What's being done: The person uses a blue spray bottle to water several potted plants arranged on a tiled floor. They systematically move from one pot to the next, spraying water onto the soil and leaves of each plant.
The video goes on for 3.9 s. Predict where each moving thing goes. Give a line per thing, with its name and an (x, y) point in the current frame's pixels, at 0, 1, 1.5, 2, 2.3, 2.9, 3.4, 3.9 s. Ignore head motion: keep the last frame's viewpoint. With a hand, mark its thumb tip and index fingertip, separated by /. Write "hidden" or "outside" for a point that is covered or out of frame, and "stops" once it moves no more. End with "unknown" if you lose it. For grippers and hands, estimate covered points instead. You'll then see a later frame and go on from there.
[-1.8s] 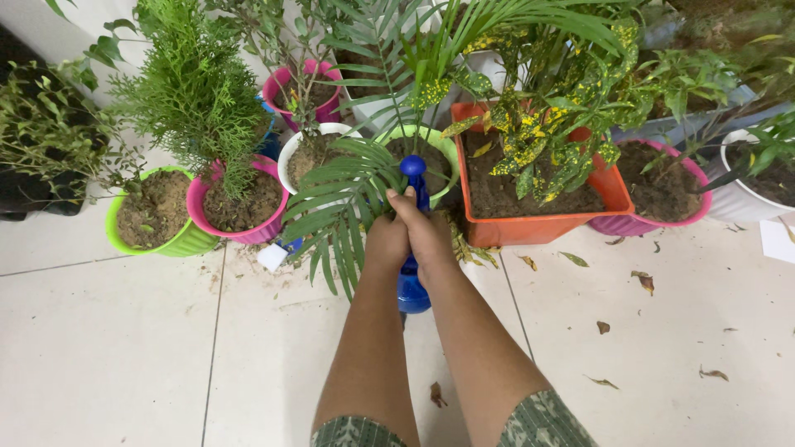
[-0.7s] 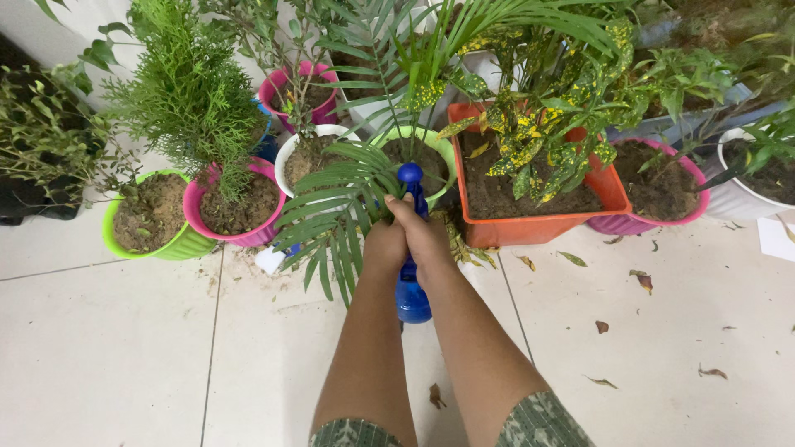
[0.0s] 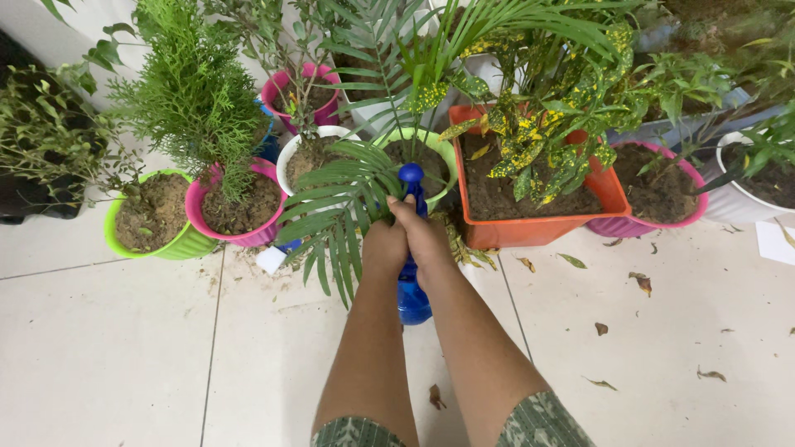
left hand: (405, 205)/(397, 230) (418, 207)/(408, 224) (418, 207)/(407, 228) (416, 203)/(405, 229) (417, 209)/(407, 230) (421, 211)/(410, 230) stops

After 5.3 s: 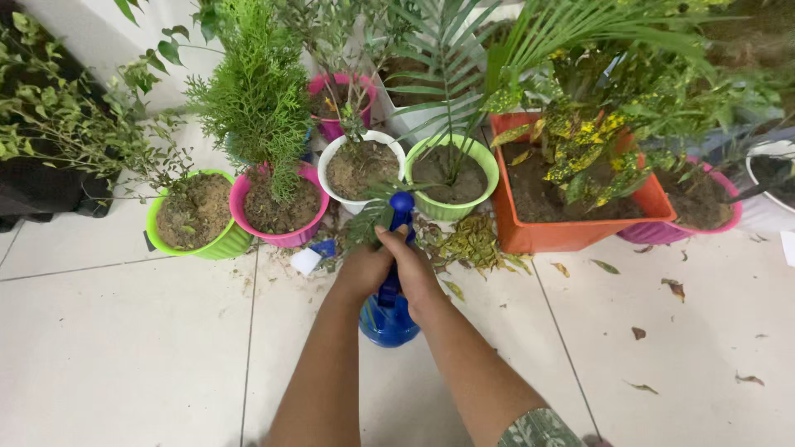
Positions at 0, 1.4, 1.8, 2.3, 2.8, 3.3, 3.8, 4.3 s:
blue pump spray bottle: (393, 278) (341, 248) (348, 242) (357, 247) (350, 246) stops
left hand: (401, 229)/(388, 252) (340, 202)/(343, 233) (340, 199)/(349, 218) (370, 200)/(368, 189) (358, 177)/(357, 176) (369, 116)/(366, 110) (351, 191)/(350, 189) (347, 173)/(345, 172)
right hand: (384, 231)/(378, 239) (321, 202)/(330, 219) (342, 197)/(340, 214) (371, 244)/(368, 243) (370, 231)/(359, 234) (372, 229)/(360, 229) (364, 228)/(346, 243) (363, 223)/(346, 244)

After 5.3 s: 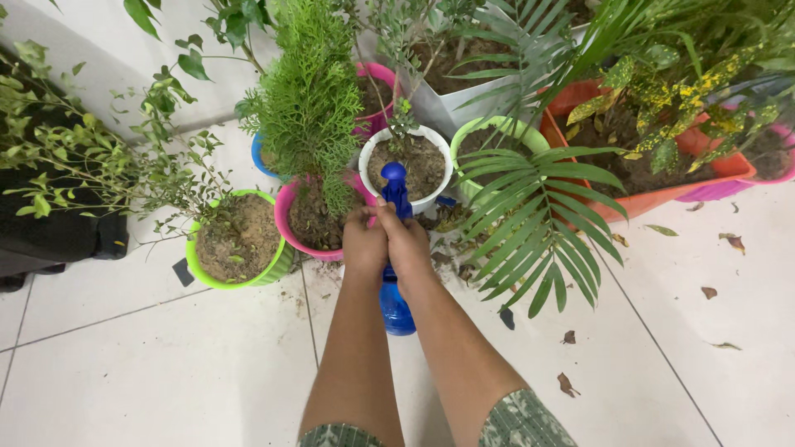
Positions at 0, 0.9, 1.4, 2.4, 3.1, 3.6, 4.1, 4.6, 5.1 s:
blue pump spray bottle: (394, 257) (387, 259) (389, 264) (404, 266) (390, 273) (390, 270) (397, 280) (400, 262) (399, 258)
left hand: (389, 205)/(383, 217) (374, 211)/(365, 220) (374, 214)/(367, 223) (399, 215)/(391, 217) (375, 217)/(368, 227) (373, 220)/(365, 224) (388, 222)/(379, 225) (392, 209)/(382, 215) (390, 202)/(378, 214)
right hand: (383, 204)/(378, 220) (376, 206)/(366, 233) (379, 206)/(372, 232) (400, 208)/(392, 226) (378, 213)/(379, 235) (374, 214)/(368, 232) (387, 214)/(383, 232) (388, 207)/(384, 226) (382, 209)/(380, 227)

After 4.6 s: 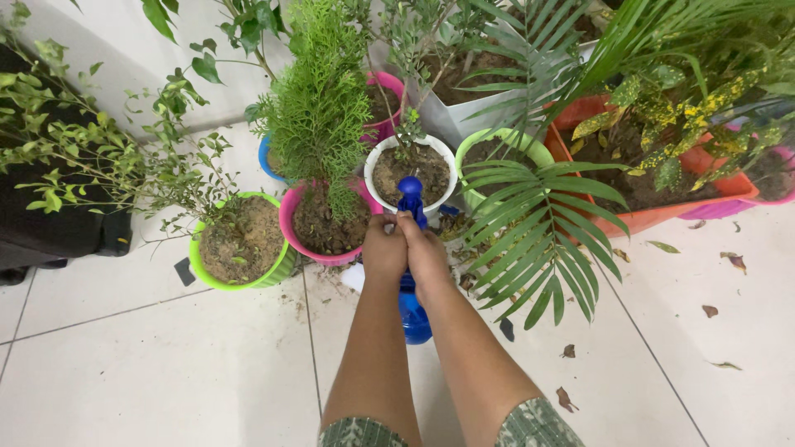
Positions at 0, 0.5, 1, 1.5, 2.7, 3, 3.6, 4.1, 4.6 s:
blue pump spray bottle: (411, 268) (410, 264) (407, 261) (400, 268) (337, 286) (335, 289) (312, 308) (331, 311) (329, 314)
left hand: (406, 216)/(396, 221) (405, 209)/(392, 220) (400, 208)/(389, 222) (389, 216)/(378, 230) (324, 236)/(337, 263) (321, 238)/(332, 267) (300, 239)/(299, 258) (318, 247)/(316, 273) (325, 257)/(323, 278)
right hand: (404, 214)/(397, 233) (397, 215)/(394, 233) (395, 212)/(394, 233) (389, 213)/(383, 238) (307, 242)/(310, 255) (302, 242)/(311, 258) (283, 245)/(290, 255) (305, 245)/(314, 260) (311, 250)/(318, 269)

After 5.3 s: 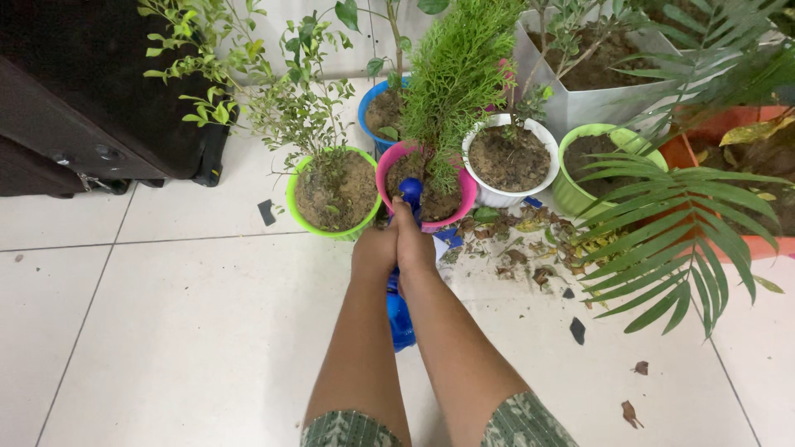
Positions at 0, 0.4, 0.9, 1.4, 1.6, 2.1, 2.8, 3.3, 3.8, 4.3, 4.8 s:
left hand: (399, 215)/(383, 239) (399, 221)/(383, 243) (402, 221)/(386, 245) (399, 215)/(385, 240) (399, 219)/(391, 234) (392, 215)/(384, 232) (388, 214)/(378, 232) (393, 214)/(385, 229) (396, 209)/(391, 222) (402, 211)/(397, 224) (411, 220)/(397, 236)
right hand: (398, 203)/(397, 218) (397, 207)/(393, 220) (403, 207)/(391, 229) (401, 203)/(393, 224) (399, 207)/(389, 226) (392, 202)/(384, 218) (388, 198)/(379, 223) (393, 200)/(385, 220) (396, 197)/(389, 218) (401, 197)/(396, 224) (411, 205)/(401, 223)

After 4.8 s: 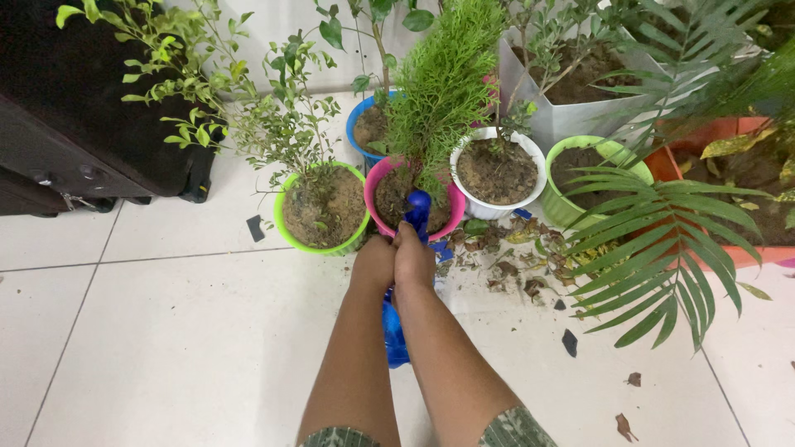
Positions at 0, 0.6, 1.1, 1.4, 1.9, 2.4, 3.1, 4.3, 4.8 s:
blue pump spray bottle: (399, 284) (396, 276) (398, 272) (398, 272) (396, 276) (357, 290) (349, 278) (352, 282) (350, 274)
left hand: (404, 236)/(391, 251) (397, 232)/(392, 239) (398, 227)/(390, 242) (396, 225)/(387, 243) (395, 227)/(388, 243) (356, 233)/(344, 256) (336, 225)/(332, 251) (339, 231)/(334, 251) (335, 221)/(332, 249)
right hand: (403, 221)/(393, 239) (397, 216)/(392, 242) (397, 216)/(393, 237) (396, 213)/(385, 230) (393, 215)/(386, 235) (354, 225)/(349, 246) (332, 215)/(331, 230) (336, 218)/(334, 236) (329, 212)/(331, 222)

